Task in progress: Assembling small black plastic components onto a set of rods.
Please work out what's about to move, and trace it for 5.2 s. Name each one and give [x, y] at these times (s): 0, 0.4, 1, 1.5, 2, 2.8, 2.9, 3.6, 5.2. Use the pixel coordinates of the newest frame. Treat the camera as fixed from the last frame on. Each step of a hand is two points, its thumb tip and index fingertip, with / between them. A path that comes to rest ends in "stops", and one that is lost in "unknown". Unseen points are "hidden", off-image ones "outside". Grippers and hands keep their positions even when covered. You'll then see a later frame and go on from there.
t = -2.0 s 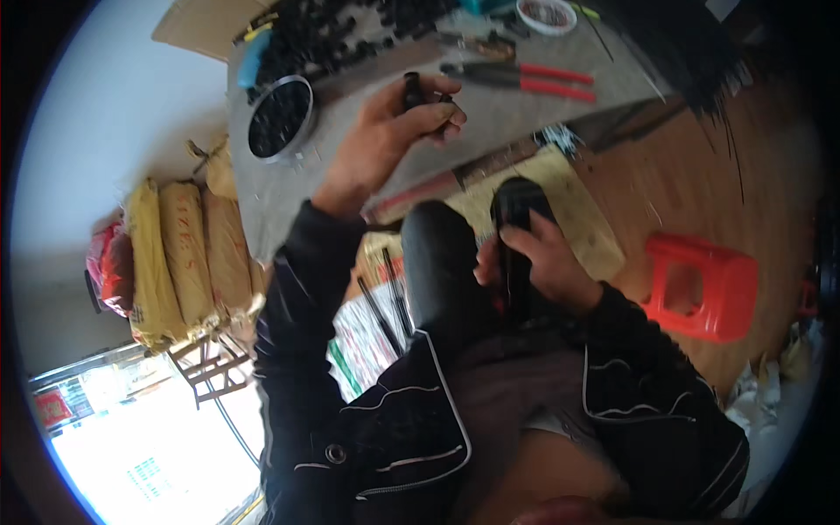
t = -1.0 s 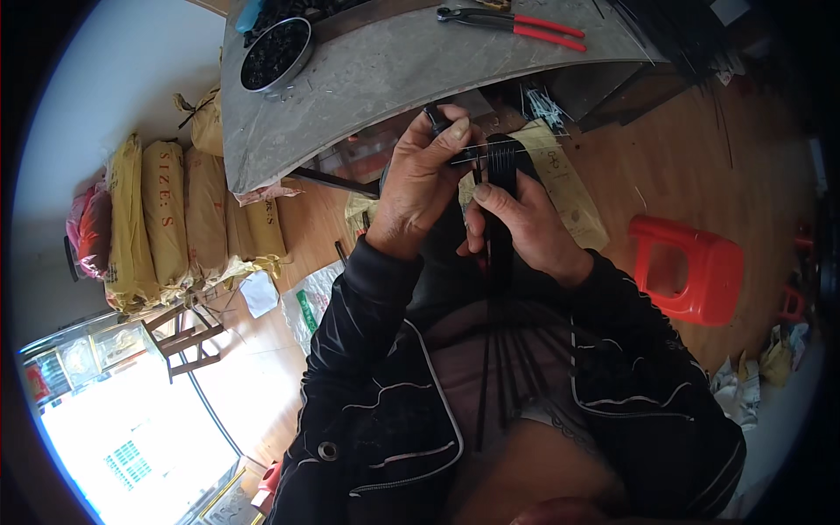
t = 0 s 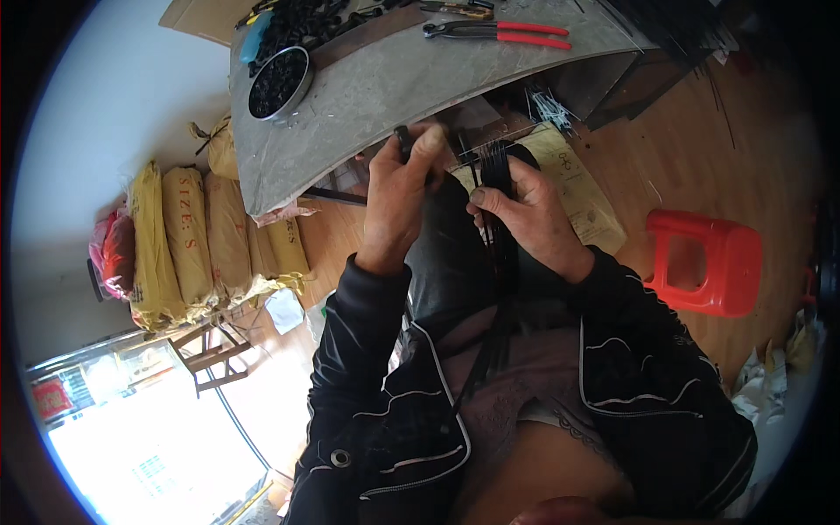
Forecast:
bundle of thin black rods: [500, 236] [498, 230] [489, 233] [485, 236] [489, 242] [485, 254] [484, 254] [480, 252] [482, 221]
black plastic tip cap: [404, 140] [415, 157] [409, 170] [404, 178] [408, 195] [415, 115] [415, 114] [413, 125] [419, 131]
small black plastic hub with stem: hidden hidden [450, 143] [440, 152] [445, 161] [436, 154] [437, 154] [431, 158] [441, 164]
left hand: [441, 135]/[445, 135] [456, 152]/[455, 151] [455, 166]/[455, 154] [444, 172]/[444, 159] [449, 179]/[453, 170] [421, 123]/[441, 110] [422, 123]/[440, 109] [423, 128]/[438, 120] [449, 178]/[439, 150]
right hand: [477, 191]/[472, 177] [475, 191]/[470, 180] [465, 207]/[462, 199] [463, 203]/[458, 209] [457, 209]/[451, 183] [449, 191]/[452, 188] [449, 190]/[451, 187] [447, 183]/[452, 183] [452, 200]/[448, 191]

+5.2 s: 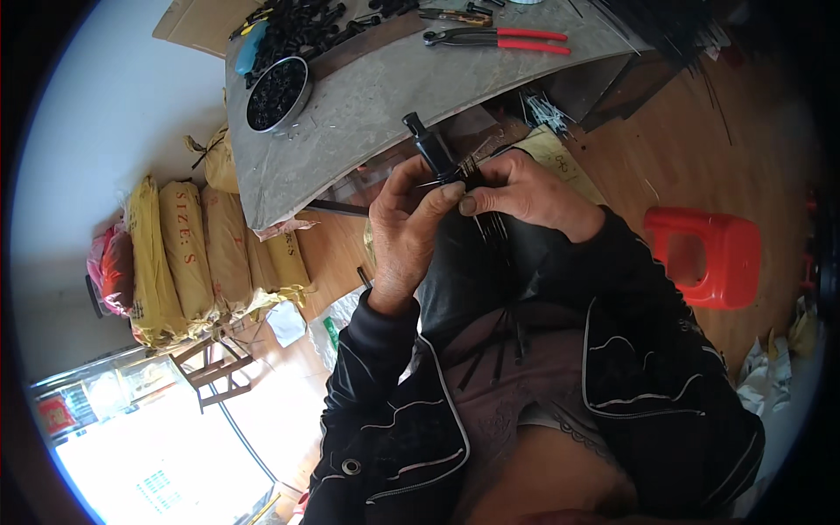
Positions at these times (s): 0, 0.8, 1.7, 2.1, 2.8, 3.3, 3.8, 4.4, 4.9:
bundle of thin black rods: [491, 230] [497, 232] [461, 219] [460, 221] [457, 224] [461, 228] [458, 232] [461, 234] [446, 229]
black plastic tip cap: [427, 142] [444, 132] [433, 116] [438, 123] [426, 130] [426, 136] [416, 137] [427, 136] [419, 134]
left hand: [458, 188]/[446, 161] [459, 182]/[449, 140] [453, 163]/[438, 143] [456, 173]/[442, 149] [452, 171]/[441, 147] [459, 174]/[454, 152] [434, 171]/[440, 156] [436, 168]/[474, 159] [406, 166]/[442, 155]
right hand: [460, 210]/[456, 201] [470, 197]/[452, 188] [466, 177]/[465, 151] [466, 180]/[461, 183] [455, 191]/[452, 197] [457, 196]/[471, 204] [447, 193]/[455, 182] [455, 207]/[445, 172] [444, 207]/[424, 158]

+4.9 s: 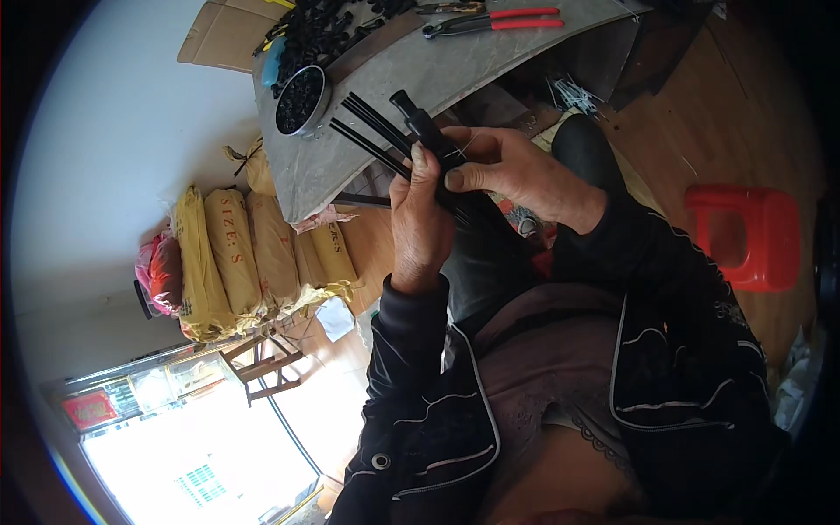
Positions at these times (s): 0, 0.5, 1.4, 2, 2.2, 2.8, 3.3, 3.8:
bundle of thin black rods: [454, 205] [459, 205] [467, 200] [481, 190] [464, 206] [464, 199] [466, 196] [478, 191]
black plastic tip cap: [419, 119] [420, 121] [418, 112] [440, 114] [406, 139] [407, 112] [412, 107] [429, 100]
red-handled pincers: [490, 21] [490, 21] [490, 21] [497, 20] [479, 30] [530, 198] [529, 204] [522, 217]
left hand: [408, 149]/[446, 136] [423, 148]/[468, 139] [416, 140]/[455, 127] [450, 140]/[481, 134] [414, 155]/[447, 153] [408, 134]/[450, 138] [419, 127]/[456, 134] [435, 125]/[463, 129]
right hand: [447, 183]/[430, 141] [447, 179]/[433, 145] [467, 118]/[468, 127] [511, 25]/[524, 15] [487, 39]/[500, 26] [560, 226]/[556, 219] [542, 233]/[540, 226] [522, 243]/[530, 234]

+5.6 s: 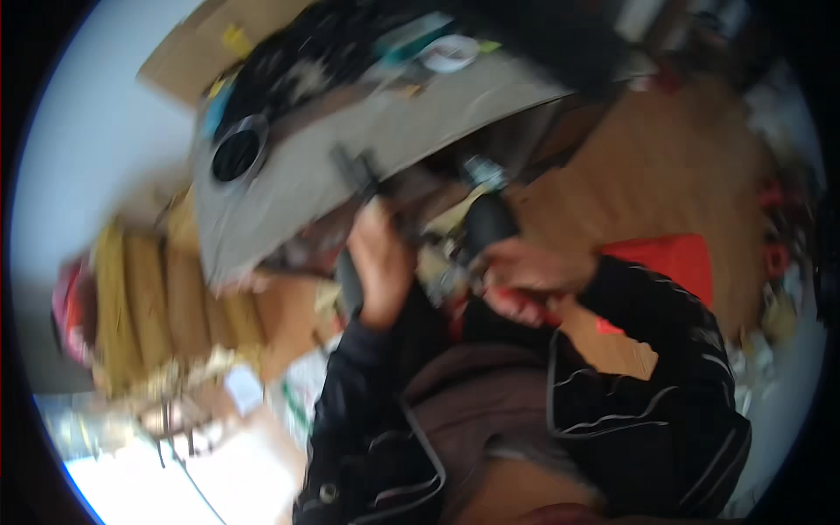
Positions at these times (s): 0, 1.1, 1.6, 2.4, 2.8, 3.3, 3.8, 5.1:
bundle of thin black rods: [400, 256] [384, 295] [388, 286] [393, 287] [394, 286] [395, 283] [387, 280] [386, 279]
black plastic tip cap: [370, 173] [337, 215] [349, 198] [359, 198] [360, 196] [356, 192] [349, 192] [341, 193]
red-handled pincers: [488, 286] [462, 246] [467, 244] [473, 275] [469, 278] [471, 252] [468, 230] [456, 212]
left hand: [387, 227]/[390, 217] [345, 233]/[368, 237] [339, 233]/[386, 229] [346, 234]/[398, 236] [350, 227]/[399, 233] [354, 215]/[391, 225] [346, 212]/[387, 221] [347, 211]/[379, 221]
right hand: [488, 290]/[481, 280] [485, 266]/[475, 236] [496, 274]/[483, 250] [482, 295]/[475, 307] [469, 301]/[472, 315] [478, 277]/[493, 279] [494, 240]/[495, 215] [494, 215]/[483, 195]

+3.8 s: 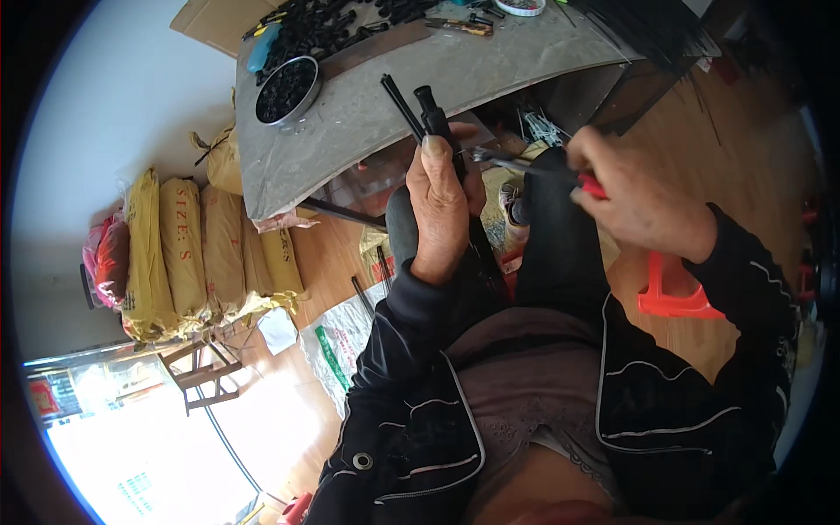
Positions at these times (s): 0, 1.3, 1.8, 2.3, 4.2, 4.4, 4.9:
bundle of thin black rods: [466, 217] [464, 215] [469, 213] [476, 211] [461, 213] [451, 206] [449, 201]
black plastic tip cap: [432, 114] [422, 115] [425, 112] [443, 114] [437, 118] [418, 112] [413, 109]
red-handled pincers: [558, 175] [548, 152] [547, 173] [559, 214] [556, 233] [534, 304] [578, 244]
left hand: [429, 134]/[471, 152] [429, 133]/[460, 151] [452, 126]/[461, 146] [461, 128]/[475, 146] [423, 136]/[464, 154] [409, 130]/[453, 149] [417, 120]/[445, 143]
right hand: [584, 191]/[588, 164] [586, 164]/[582, 139] [570, 196]/[572, 173] [579, 262]/[554, 247] [573, 244]/[562, 252] [545, 310]/[541, 302] [573, 250]/[573, 247]

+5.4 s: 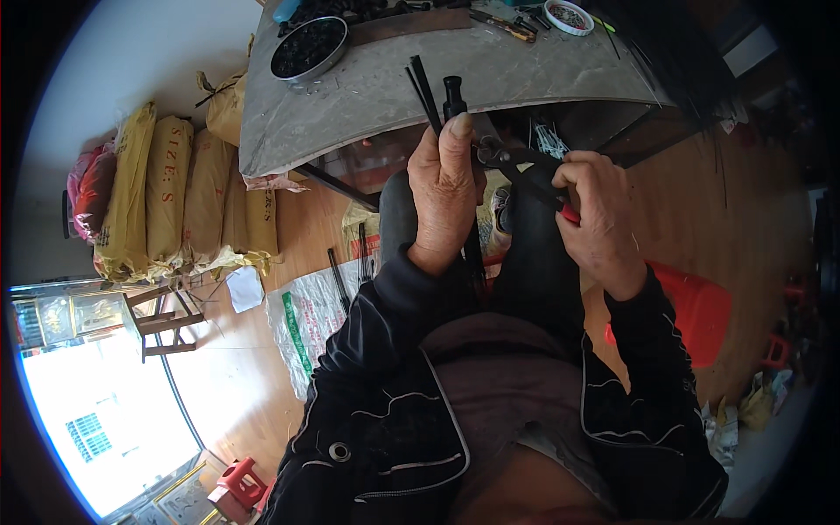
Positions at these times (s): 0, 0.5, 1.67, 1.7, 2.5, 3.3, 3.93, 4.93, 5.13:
bundle of thin black rods: [463, 210] [464, 211] [467, 223] [466, 220] [468, 212] [466, 206] [458, 192] [447, 183] hidden
black plastic tip cap: [454, 101] [455, 101] [466, 127] [464, 122] [471, 114] [475, 107] [448, 96] [437, 101] hidden
red-handled pincers: [545, 179] [545, 180] [555, 245] [552, 243] [548, 239] [544, 226] [553, 13] [552, 8] outside
left hand: [452, 114]/[476, 141] [451, 113]/[477, 145] [454, 143]/[494, 175] [449, 139]/[491, 174] [453, 123]/[496, 165] [458, 118]/[498, 159] [439, 105]/[475, 128] [429, 110]/[465, 131] unknown
right hand: [568, 206]/[565, 181] [572, 212]/[567, 188] [559, 271]/[549, 286] [554, 267]/[544, 279] [542, 244]/[541, 280] [535, 231]/[551, 271] [561, 26]/[568, 23] [558, 16]/[568, 12] [565, 7]/[573, 7]

